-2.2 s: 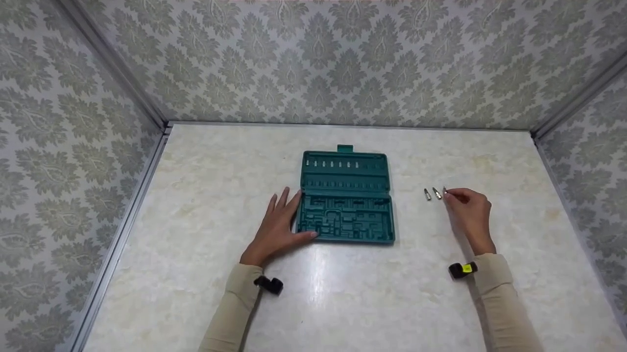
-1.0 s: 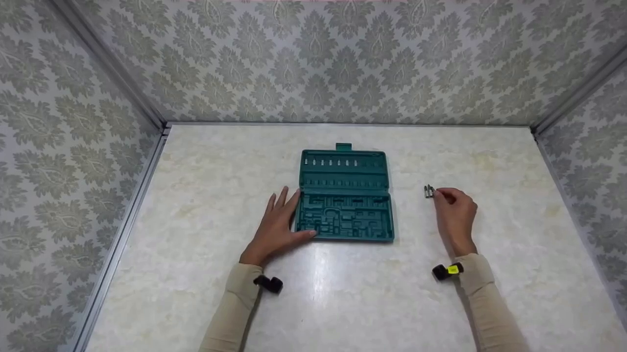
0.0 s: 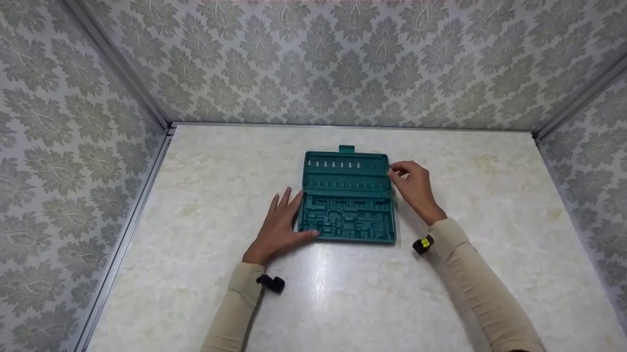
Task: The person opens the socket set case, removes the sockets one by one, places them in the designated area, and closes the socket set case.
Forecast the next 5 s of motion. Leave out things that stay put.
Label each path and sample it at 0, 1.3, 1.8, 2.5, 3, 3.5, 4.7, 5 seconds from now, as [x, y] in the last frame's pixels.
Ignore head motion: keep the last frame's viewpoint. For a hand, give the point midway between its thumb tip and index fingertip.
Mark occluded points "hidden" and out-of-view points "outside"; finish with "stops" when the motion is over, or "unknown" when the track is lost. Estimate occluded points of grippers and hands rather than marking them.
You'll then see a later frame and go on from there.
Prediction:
small silver bit socket: [359, 165] [357, 164] [359, 163] [360, 161] [377, 157] [427, 175] [435, 194] [434, 197]
right hand: [383, 168] [348, 161] [351, 161] [354, 162] [370, 158] [417, 174] [430, 192] [425, 182]

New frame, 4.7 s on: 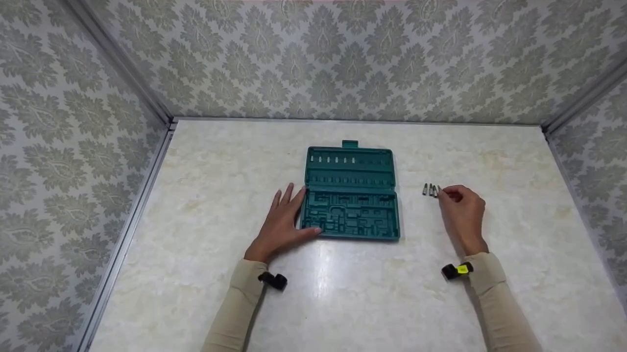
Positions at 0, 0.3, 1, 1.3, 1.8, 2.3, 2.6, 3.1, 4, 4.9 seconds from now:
small silver bit socket: [354, 160] [354, 160] [354, 160] [354, 160] [354, 160] [354, 160] [354, 160] [354, 158] [360, 146] [421, 176]
right hand: [435, 189] [430, 178] [375, 171] [362, 166] [350, 161] [348, 159] [348, 157] [349, 158] [354, 148] [414, 175]

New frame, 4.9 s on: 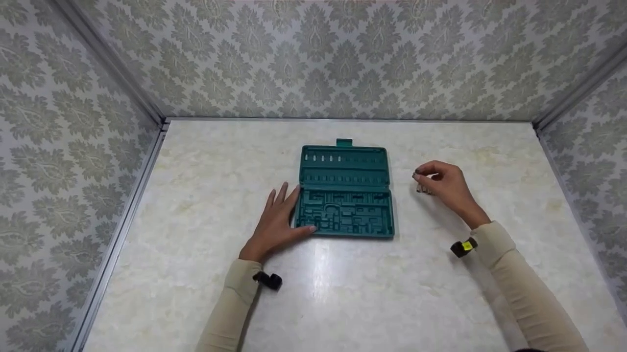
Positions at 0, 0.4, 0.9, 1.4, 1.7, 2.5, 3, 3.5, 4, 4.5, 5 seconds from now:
small silver bit socket: [414, 173] [440, 181] [440, 189] [436, 191] [436, 191] hidden hidden hidden [436, 191] stops
right hand: [408, 173] [433, 182] [438, 185] [428, 191] [428, 190] [382, 169] [365, 161] [345, 163] [336, 159] stops

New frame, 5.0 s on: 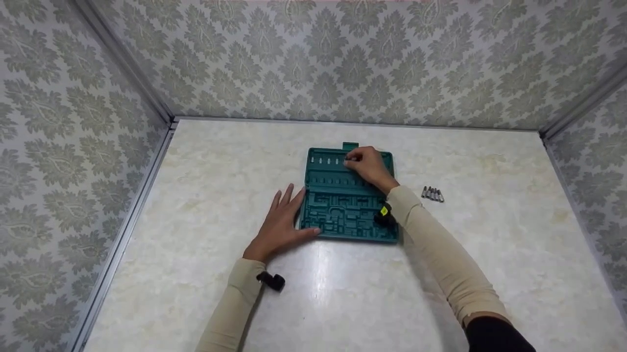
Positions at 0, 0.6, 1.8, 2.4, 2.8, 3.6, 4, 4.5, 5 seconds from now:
small silver bit socket: [346, 159] [360, 154] [449, 188] [449, 194] stops
right hand: [339, 159] [354, 156] [440, 187] [440, 193] [440, 193] [409, 178] [374, 174] [350, 167] [334, 162]

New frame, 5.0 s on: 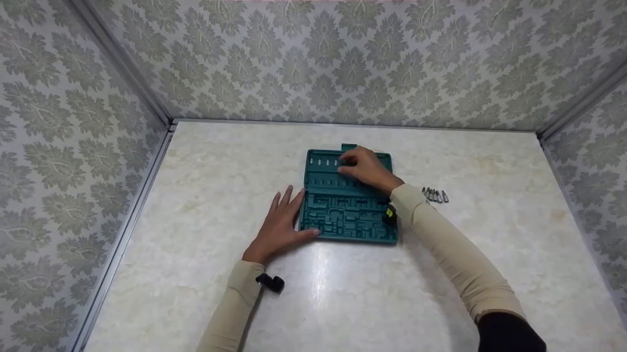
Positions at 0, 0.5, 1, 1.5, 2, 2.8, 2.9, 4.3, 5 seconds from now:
small silver bit socket: [336, 162] [336, 162] [336, 161] [336, 160] [349, 151] [397, 166] [407, 171] [455, 196] [450, 195]
right hand: [333, 164] [330, 161] [331, 160] [329, 159] [342, 154] [391, 167] [400, 170] [446, 195] [443, 192]

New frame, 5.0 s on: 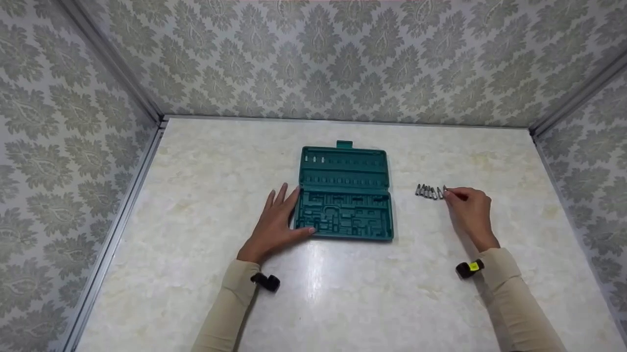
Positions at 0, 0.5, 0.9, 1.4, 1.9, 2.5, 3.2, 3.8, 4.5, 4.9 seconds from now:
small silver bit socket: [323, 159] [323, 159] [323, 159] [323, 159] [323, 159] [323, 159] [323, 159] [324, 149] [366, 151] [393, 161]
right hand: [438, 189] [438, 183] [411, 175] [374, 168] [346, 165] [321, 159] [317, 157] [319, 151] [359, 151] [385, 161]

